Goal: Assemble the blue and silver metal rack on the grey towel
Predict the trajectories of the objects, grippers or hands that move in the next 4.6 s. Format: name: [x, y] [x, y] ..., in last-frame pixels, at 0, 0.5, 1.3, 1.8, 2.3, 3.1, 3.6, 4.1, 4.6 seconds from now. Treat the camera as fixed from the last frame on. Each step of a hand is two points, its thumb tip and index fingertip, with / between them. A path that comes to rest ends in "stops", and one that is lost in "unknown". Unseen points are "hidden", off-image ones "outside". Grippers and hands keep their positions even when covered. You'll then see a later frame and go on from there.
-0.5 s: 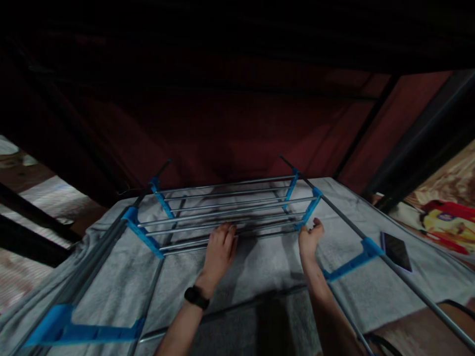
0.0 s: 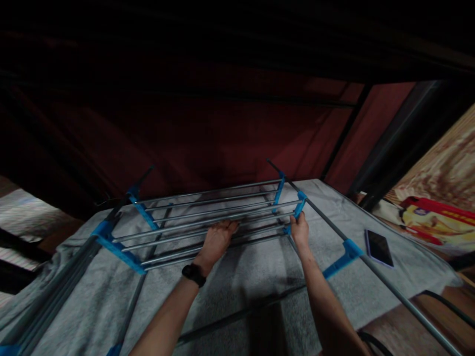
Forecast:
left hand: [231, 230]/[238, 224] [229, 230]/[236, 223] [228, 230]/[236, 224] [236, 266]/[246, 256] [241, 248]/[247, 241] stops
right hand: [292, 218]/[293, 214] [291, 218]/[291, 215] [290, 219]/[292, 217] [293, 236]/[290, 225] [285, 239]/[283, 229] [289, 240]/[286, 233] stops

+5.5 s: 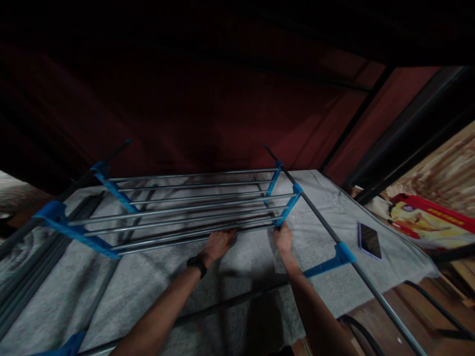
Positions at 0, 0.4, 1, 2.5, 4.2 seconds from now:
blue and silver metal rack: [204, 217] [208, 223] [210, 223] [204, 226] [204, 228]
left hand: [232, 237]/[236, 231] [206, 255]/[212, 247] [117, 255]/[107, 246] [110, 250]/[116, 246] [115, 253]/[119, 248]

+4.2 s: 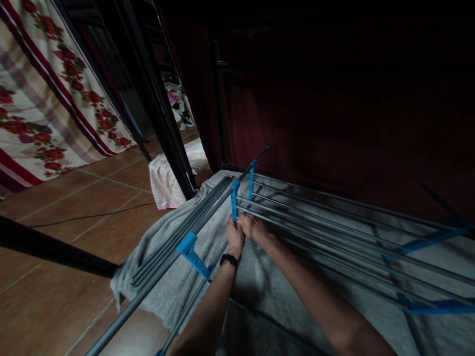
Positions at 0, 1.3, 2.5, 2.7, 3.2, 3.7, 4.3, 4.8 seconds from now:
blue and silver metal rack: [308, 243] [306, 234] [304, 232] [305, 233] [303, 233] [313, 241] [325, 248] [325, 247]
left hand: [239, 221]/[240, 219] [297, 255]/[303, 252] [295, 255]/[304, 252] [295, 255]/[303, 253] [295, 255]/[304, 253] [288, 259]/[295, 254] [239, 193]/[237, 188] unknown

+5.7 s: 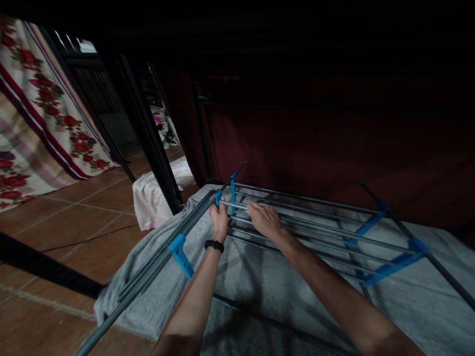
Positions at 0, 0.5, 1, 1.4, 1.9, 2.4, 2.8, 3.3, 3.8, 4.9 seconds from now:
left hand: [223, 197]/[224, 201] [223, 198]/[225, 201] [225, 199]/[226, 204] [224, 200]/[225, 203] [225, 200]/[225, 204] [243, 230]/[236, 216] [289, 229]/[299, 210] [363, 248]/[370, 233] [398, 249]/[403, 243] [397, 251]/[400, 246]
right hand: [247, 212]/[247, 213] [247, 212]/[248, 213] [248, 212]/[248, 212] [248, 211]/[247, 213] [248, 211]/[248, 212] [268, 213]/[258, 204] [290, 224]/[284, 213] [448, 220]/[431, 220] [412, 233]/[403, 235] [404, 234]/[395, 236]

